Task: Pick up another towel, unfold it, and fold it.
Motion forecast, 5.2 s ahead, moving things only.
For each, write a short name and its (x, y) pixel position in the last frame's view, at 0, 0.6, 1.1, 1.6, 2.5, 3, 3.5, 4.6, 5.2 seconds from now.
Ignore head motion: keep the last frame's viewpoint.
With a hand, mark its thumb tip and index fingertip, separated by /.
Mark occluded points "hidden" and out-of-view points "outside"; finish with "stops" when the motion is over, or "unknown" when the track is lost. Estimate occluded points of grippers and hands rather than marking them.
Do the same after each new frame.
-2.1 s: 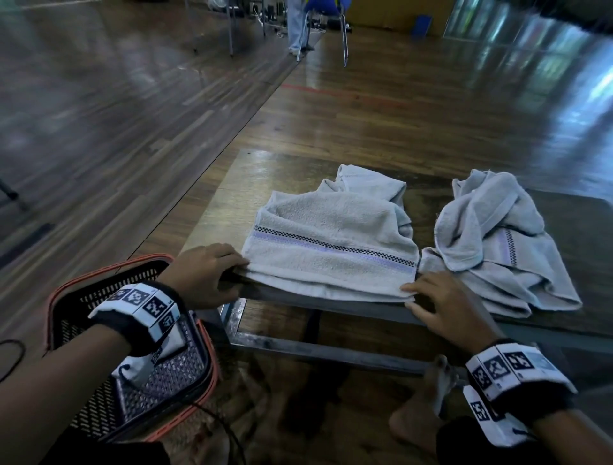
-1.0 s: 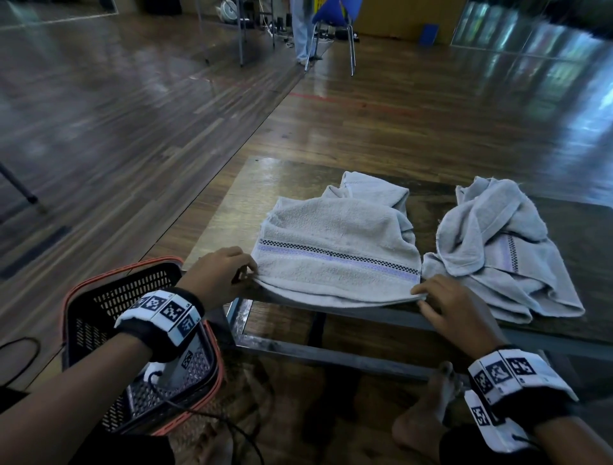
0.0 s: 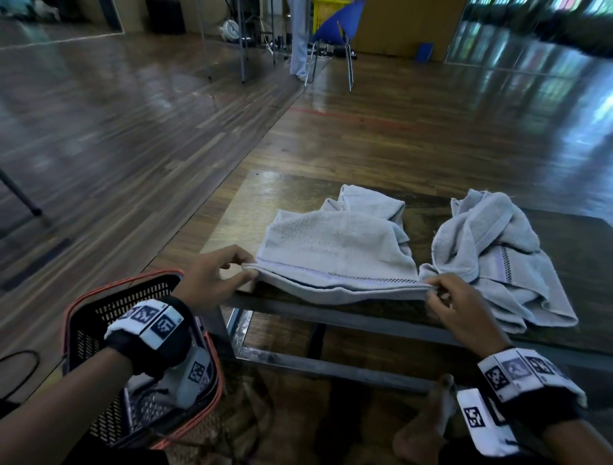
white towel with checkered stripe: (335, 259) (356, 239) (365, 285) (355, 283) (341, 288) (335, 268) (332, 272) stops
left hand: (254, 273)/(254, 267) (240, 157)/(244, 148) (226, 164)/(231, 152) (238, 172)/(243, 164) (261, 275)/(270, 274) (266, 231)/(271, 227) (248, 282)/(260, 274) (250, 277)/(260, 270) (248, 295)/(255, 293)
right hand: (428, 296)/(423, 286) (508, 200)/(507, 194) (544, 203)/(535, 209) (520, 202)/(513, 227) (419, 308)/(413, 299) (419, 259)/(417, 256) (412, 305)/(406, 298) (419, 302)/(411, 294) (425, 315)/(415, 300)

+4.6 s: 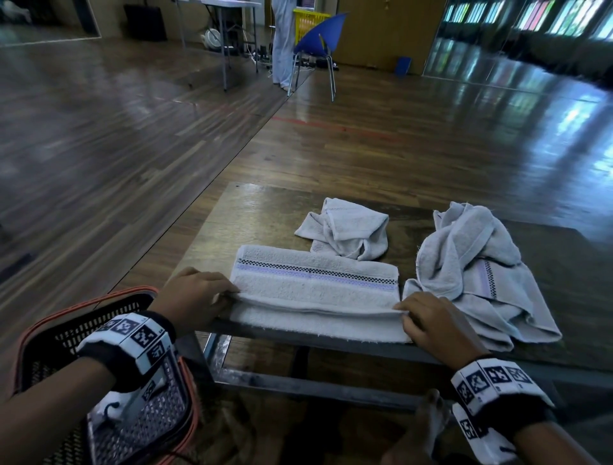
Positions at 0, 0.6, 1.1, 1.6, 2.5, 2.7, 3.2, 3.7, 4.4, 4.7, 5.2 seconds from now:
white towel with checkered stripe: (316, 292) (317, 297) (315, 298) (331, 341) (322, 307) (303, 288) (285, 271) (341, 299) (316, 309) (304, 310) (319, 307)
left hand: (227, 300)/(238, 292) (223, 322)/(232, 318) (226, 317)/(233, 312) (222, 277)/(226, 279) (308, 305)/(295, 272) (279, 266)/(273, 237) (315, 363)/(318, 326) (358, 317)/(344, 318) (270, 282)/(263, 288) (268, 282)/(257, 282) (280, 269)/(272, 266)
right hand: (406, 322)/(398, 314) (412, 336)/(402, 321) (408, 346)/(400, 331) (439, 292)/(433, 293) (353, 304)/(358, 279) (363, 299)/(361, 282) (356, 293)/(361, 288) (435, 296)/(418, 281) (326, 249)/(323, 252) (316, 252)/(312, 251) (343, 258)/(338, 256)

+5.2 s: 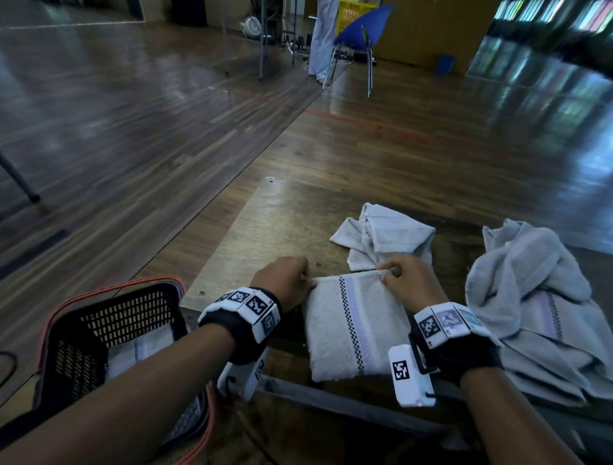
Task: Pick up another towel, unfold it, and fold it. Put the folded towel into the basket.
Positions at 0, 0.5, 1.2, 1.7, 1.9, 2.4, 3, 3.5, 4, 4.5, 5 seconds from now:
white towel with checkered stripe: (352, 324) (366, 324) (358, 301) (365, 304) (367, 323) outside (113, 446) (142, 363) (144, 356) stops
left hand: (314, 279)/(305, 274) (365, 323)/(343, 309) (321, 270)/(308, 267) (337, 279)/(329, 293) (327, 312)/(334, 317) outside outside/(57, 459) (109, 374)/(110, 368) (111, 365)/(106, 359) (110, 360)/(96, 347) (131, 355)/(118, 340)
right hand: (384, 273)/(378, 271) (386, 307)/(381, 290) (411, 274)/(419, 282) (389, 294)/(398, 304) (403, 320)/(405, 307) outside (158, 423)/(154, 409) (168, 348)/(170, 345) (168, 346)/(173, 331) (160, 347)/(172, 322) (154, 354)/(164, 330)

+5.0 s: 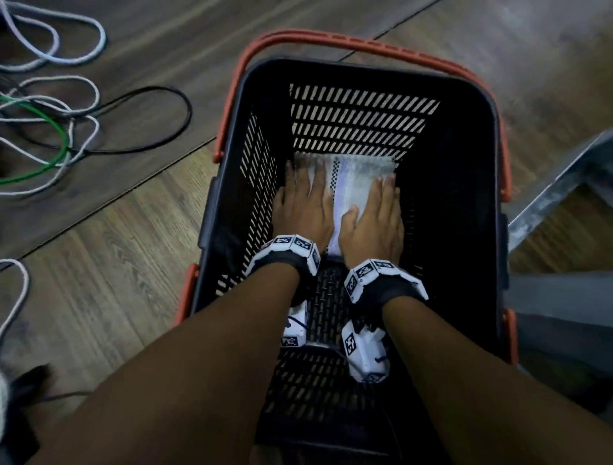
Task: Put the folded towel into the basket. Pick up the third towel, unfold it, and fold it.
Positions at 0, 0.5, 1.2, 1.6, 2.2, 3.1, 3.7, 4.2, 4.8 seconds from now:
white towel with checkered stripe: (342, 199) (384, 267) stops
left hand: (327, 192)/(316, 156) (362, 299)/(305, 270) unknown

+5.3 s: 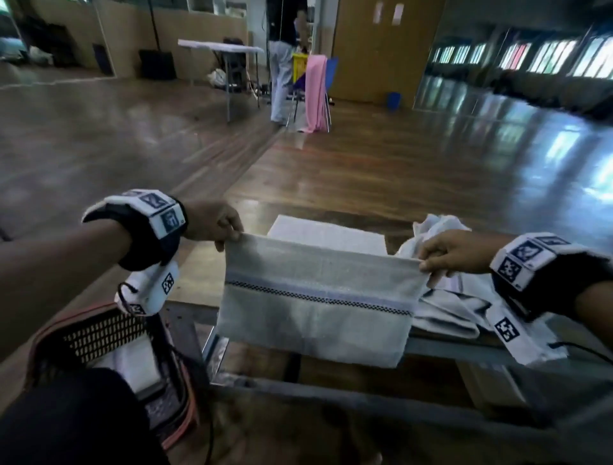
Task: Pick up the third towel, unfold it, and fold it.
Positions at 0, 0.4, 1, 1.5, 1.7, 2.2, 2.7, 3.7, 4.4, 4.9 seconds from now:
white towel with checkered stripe: (319, 292) (317, 292) (316, 293) (313, 310) (312, 294) (308, 315) (310, 310) (314, 317) (307, 331) (306, 402)
left hand: (236, 234)/(237, 236) (249, 291)/(251, 290) (253, 259)/(255, 256) (256, 277)/(251, 274) (249, 232)/(246, 231) (238, 305)/(232, 299) (246, 254)/(250, 255) (251, 280)/(247, 277) (221, 293)/(227, 284) (201, 268)/(210, 265)
right hand: (419, 267)/(420, 272) (396, 310)/(384, 297) (391, 287)/(388, 289) (389, 298)/(386, 303) (394, 267)/(387, 264) (385, 321)/(381, 321) (379, 265)/(376, 269) (373, 281)/(370, 283) (403, 304)/(397, 297) (430, 300)/(421, 296)

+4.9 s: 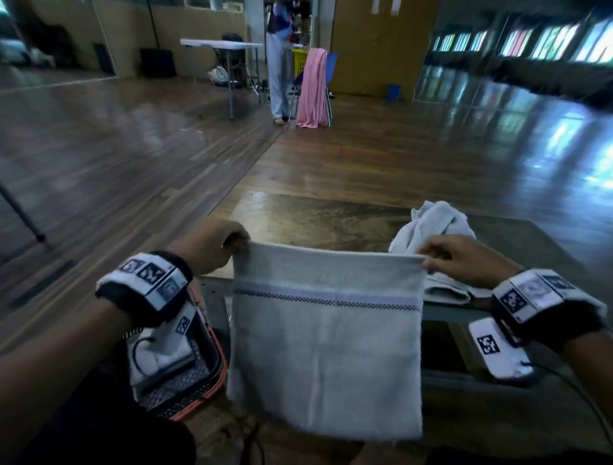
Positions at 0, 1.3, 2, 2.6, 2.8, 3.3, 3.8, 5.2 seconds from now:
white towel with checkered stripe: (327, 340) (320, 272) (317, 283) (319, 282) (318, 279) (319, 223) (319, 255) (316, 256)
left hand: (240, 242)/(246, 240) (255, 251)/(255, 252) (256, 267)/(251, 268) (258, 256)/(258, 253) (258, 250)/(258, 248) (256, 232)/(253, 229) (260, 270)/(261, 267) (266, 269)/(264, 270)
right hand: (421, 263)/(415, 260) (384, 259)/(382, 259) (388, 285)/(387, 282) (376, 263)/(373, 261) (378, 254)/(374, 255) (389, 245)/(384, 240) (387, 278)/(379, 272) (377, 276)/(367, 278)

